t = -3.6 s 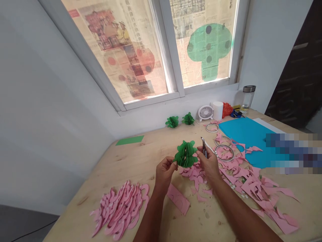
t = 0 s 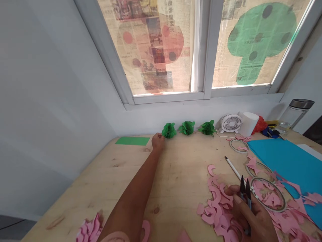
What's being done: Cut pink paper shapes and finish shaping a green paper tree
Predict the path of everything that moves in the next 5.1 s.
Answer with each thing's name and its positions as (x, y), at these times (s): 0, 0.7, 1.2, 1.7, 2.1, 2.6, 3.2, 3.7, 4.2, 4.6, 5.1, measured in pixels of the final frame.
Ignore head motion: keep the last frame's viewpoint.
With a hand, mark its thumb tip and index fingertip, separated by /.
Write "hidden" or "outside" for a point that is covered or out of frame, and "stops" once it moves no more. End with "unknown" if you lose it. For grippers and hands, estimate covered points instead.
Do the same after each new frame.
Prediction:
green honeycomb paper tree: (169, 130) (169, 131) (170, 133) (183, 158) (195, 212) outside outside outside outside outside outside
blue-handled thread snips: (246, 194) (245, 194) (248, 197) (243, 217) outside outside outside hidden hidden hidden hidden
left hand: (162, 134)/(161, 132) (164, 135)/(161, 134) (165, 138)/(163, 136) (173, 170)/(171, 171) outside outside outside outside outside outside outside
right hand: (233, 198)/(230, 191) (232, 199)/(230, 191) (235, 195)/(231, 189) (225, 205)/(220, 198) outside outside outside outside outside outside outside

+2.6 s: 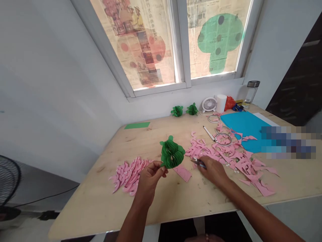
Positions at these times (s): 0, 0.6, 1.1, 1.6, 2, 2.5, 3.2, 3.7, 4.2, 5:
green honeycomb paper tree: (172, 153) (171, 158) (183, 165) (189, 174) (192, 180) (193, 179) (194, 183) stops
blue-handled thread snips: (199, 163) (207, 174) (214, 172) stops
left hand: (166, 168)/(165, 168) (166, 173)/(164, 173) (175, 181)/(173, 183) (183, 187)/(181, 189) (185, 192)/(183, 193) (185, 191)/(184, 192) (186, 194)/(183, 194) stops
right hand: (201, 165)/(199, 163) (210, 176)/(204, 169) (203, 171)/(199, 163) (198, 179)/(196, 168) (200, 186)/(198, 175) (205, 180)/(203, 177) (205, 174)/(206, 178) (202, 174)/(206, 179) (206, 170)/(205, 175) (231, 166)/(229, 167)

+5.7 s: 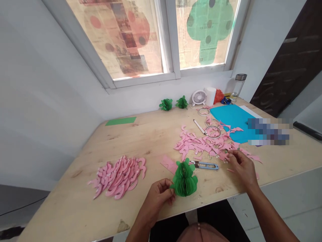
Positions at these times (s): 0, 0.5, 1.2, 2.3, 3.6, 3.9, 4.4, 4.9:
green honeycomb paper tree: (185, 179) (184, 179) (185, 178) (184, 178) (184, 176) (184, 177) (183, 176) (179, 175)
left hand: (177, 191)/(173, 192) (176, 192)/(173, 192) (176, 192)/(173, 191) (175, 192)/(174, 191) (182, 191)/(179, 190) (182, 191)/(180, 189) (181, 189)/(179, 189) (176, 186)/(175, 187)
right hand: (229, 155)/(227, 154) (213, 135)/(211, 137) (210, 134)/(209, 136) (209, 135)/(210, 135) (192, 191)/(187, 194) (194, 190)/(190, 192) (195, 191)/(191, 193) (194, 194)/(189, 196)

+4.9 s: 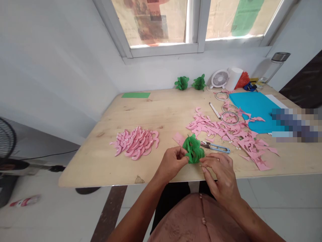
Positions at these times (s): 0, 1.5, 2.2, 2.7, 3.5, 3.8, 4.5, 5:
green honeycomb paper tree: (193, 149) (188, 155) stops
left hand: (189, 159)/(188, 159) (183, 166)/(186, 166) (184, 166)/(188, 165) (184, 165)/(187, 164) (184, 161)/(187, 160) stops
right hand: (206, 168)/(202, 168) (193, 163)/(195, 167) (192, 160)/(192, 164) (194, 157)/(195, 161) stops

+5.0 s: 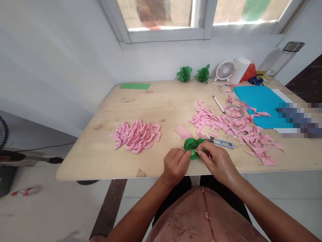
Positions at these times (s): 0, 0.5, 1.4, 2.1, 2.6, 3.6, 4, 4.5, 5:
right hand: (200, 152)/(199, 155) (199, 151)/(199, 154) (195, 150)/(194, 154) (195, 151)/(194, 154) (193, 151)/(191, 154) (191, 149)/(194, 154) stops

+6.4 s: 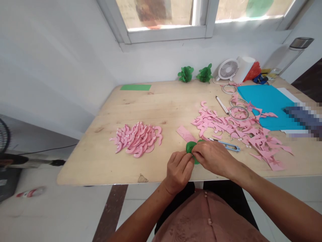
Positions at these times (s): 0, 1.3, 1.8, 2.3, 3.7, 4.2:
green honeycomb paper tree: (192, 149) (192, 150) (195, 151) (192, 150) (199, 151) (202, 150)
left hand: (193, 161)/(194, 163) (192, 161)/(194, 164) (192, 161)/(194, 163) (192, 161)/(194, 163) (190, 157)/(192, 152) (190, 153)/(191, 153)
right hand: (196, 152)/(199, 159) (197, 151)/(200, 158) (201, 151)/(198, 154) (196, 151)/(198, 156) (212, 150)/(208, 151) (220, 157)/(215, 158)

